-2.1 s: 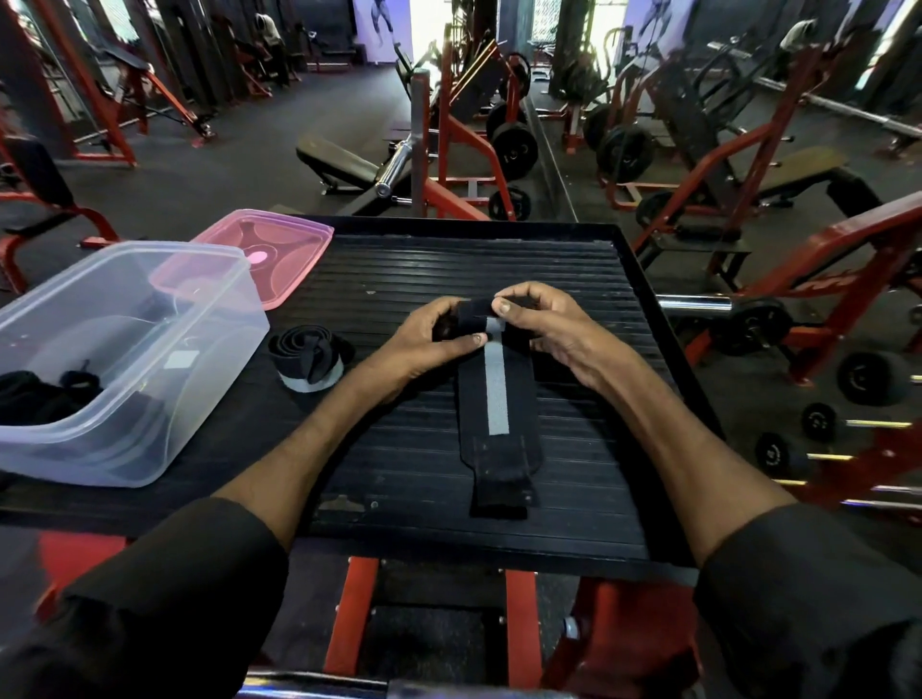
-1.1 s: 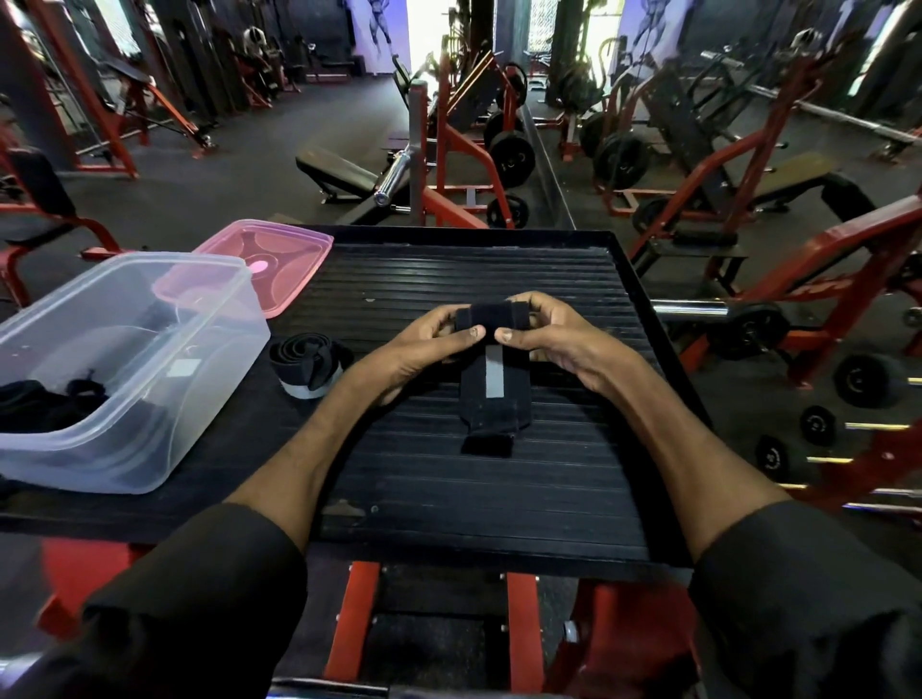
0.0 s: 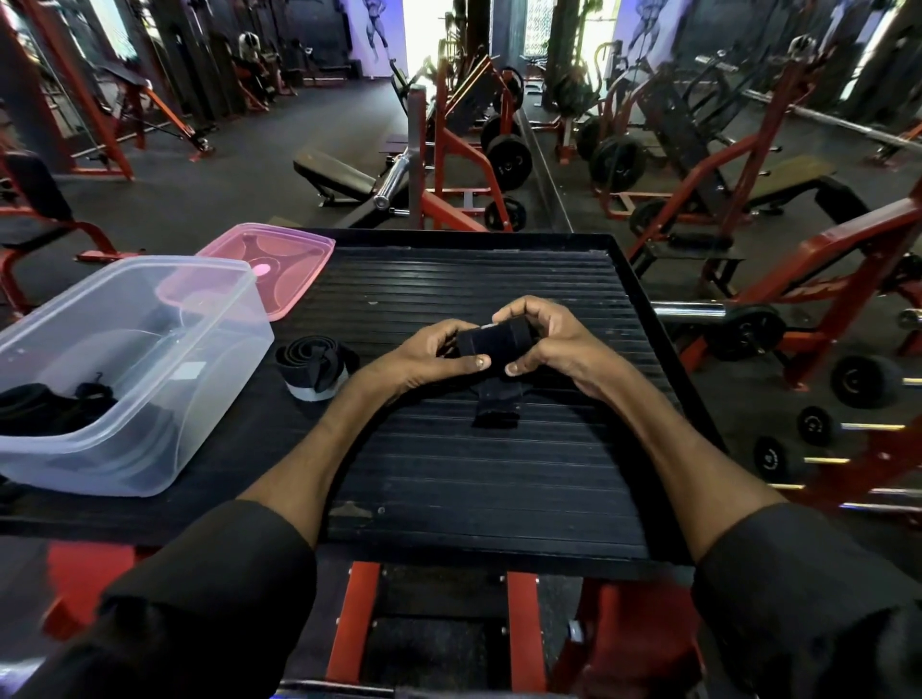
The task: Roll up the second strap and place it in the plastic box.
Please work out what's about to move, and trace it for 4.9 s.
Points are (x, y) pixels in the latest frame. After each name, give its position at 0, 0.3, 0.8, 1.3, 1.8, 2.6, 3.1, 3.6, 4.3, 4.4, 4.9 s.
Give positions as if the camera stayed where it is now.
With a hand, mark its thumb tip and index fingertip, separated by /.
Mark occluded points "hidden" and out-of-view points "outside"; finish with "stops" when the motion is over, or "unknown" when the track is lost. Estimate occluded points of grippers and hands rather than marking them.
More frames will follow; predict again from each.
black strap with grey stripe: (496, 346) (496, 355) (492, 362) (492, 361) (491, 345) (488, 327) (493, 351) (497, 337) (462, 342) (446, 336) (403, 340)
left hand: (488, 367)/(484, 341) (489, 384)/(484, 344) (480, 390)/(485, 349) (489, 387)/(484, 357) (491, 379)/(482, 336) (484, 362)/(477, 324) (494, 388)/(494, 329) (486, 368)/(477, 315) (406, 342)/(402, 303) (353, 347)/(334, 297) (324, 401)/(307, 338)
right hand: (513, 378)/(498, 329) (511, 355)/(496, 322) (500, 355)/(493, 350) (505, 362)/(497, 346) (502, 354)/(503, 333) (505, 354)/(496, 306) (507, 387)/(491, 350) (504, 383)/(492, 335) (444, 382)/(450, 332) (428, 375)/(436, 326) (395, 384)/(392, 332)

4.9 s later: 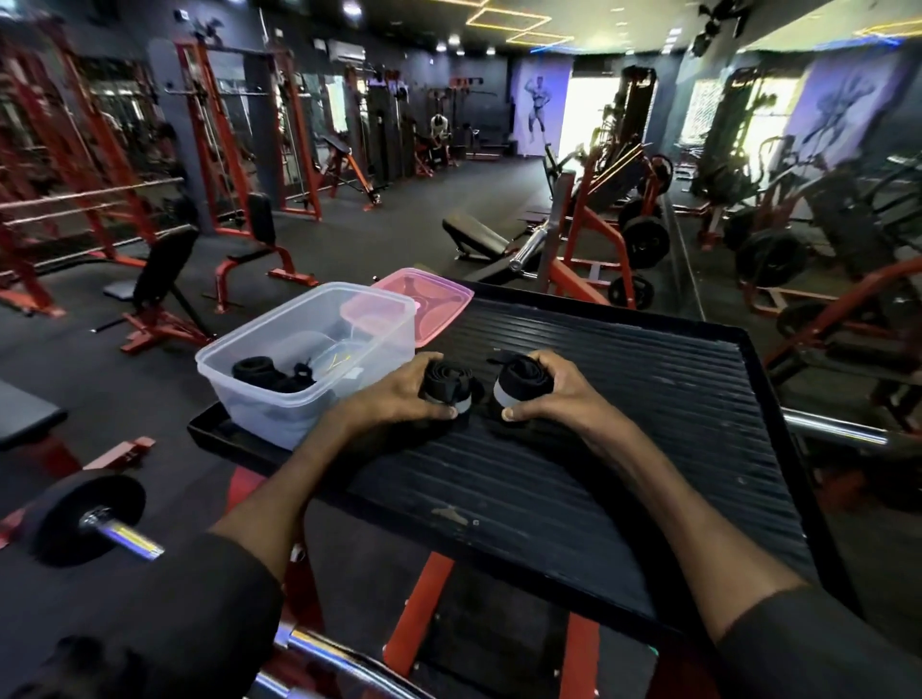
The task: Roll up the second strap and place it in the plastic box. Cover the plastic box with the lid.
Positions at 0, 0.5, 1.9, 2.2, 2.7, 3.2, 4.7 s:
black strap with grey stripe: (521, 383) (513, 385) (347, 340) (341, 358) (331, 363) (547, 387) (547, 387)
black strap with grey stripe: (447, 388) (456, 389) (286, 327) (285, 324) (286, 354) (485, 377) (485, 377)
clear plastic box: (310, 363) (310, 363) (310, 363) (310, 363) (310, 363) (313, 373) (532, 394)
left hand: (447, 419)/(443, 366) (467, 424)/(444, 378) (287, 345)/(294, 318) (282, 331)/(293, 305) (281, 354)/(296, 329) (268, 326)/(280, 317) (363, 311)/(373, 302)
right hand: (508, 418)/(514, 375) (498, 422)/(500, 376) (340, 367)/(345, 334) (335, 371)/(339, 337) (304, 356)/(306, 335) (384, 329)/(390, 329) (407, 316)/(408, 307)

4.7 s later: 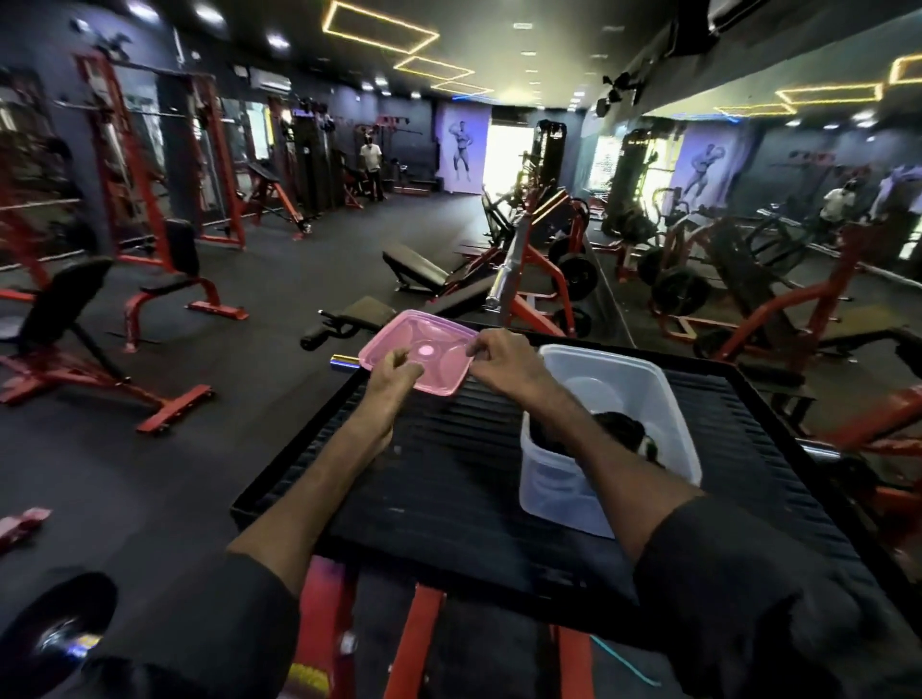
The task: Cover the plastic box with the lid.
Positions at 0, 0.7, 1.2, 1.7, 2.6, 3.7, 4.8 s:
pink plastic lid: (424, 350) (412, 346) (432, 303) (530, 241) (576, 262) (609, 374) (600, 402)
left hand: (427, 366)/(422, 354) (353, 372)/(348, 359) (369, 357)/(356, 345) (463, 294)/(489, 309) (521, 263)/(512, 273) (560, 361)/(548, 352) (615, 397)/(591, 361)
right hand: (471, 369)/(465, 359) (385, 388)/(387, 371) (449, 290)/(449, 274) (590, 259)/(617, 231) (642, 299)/(625, 274) (642, 378)/(661, 350) (633, 390)/(658, 370)

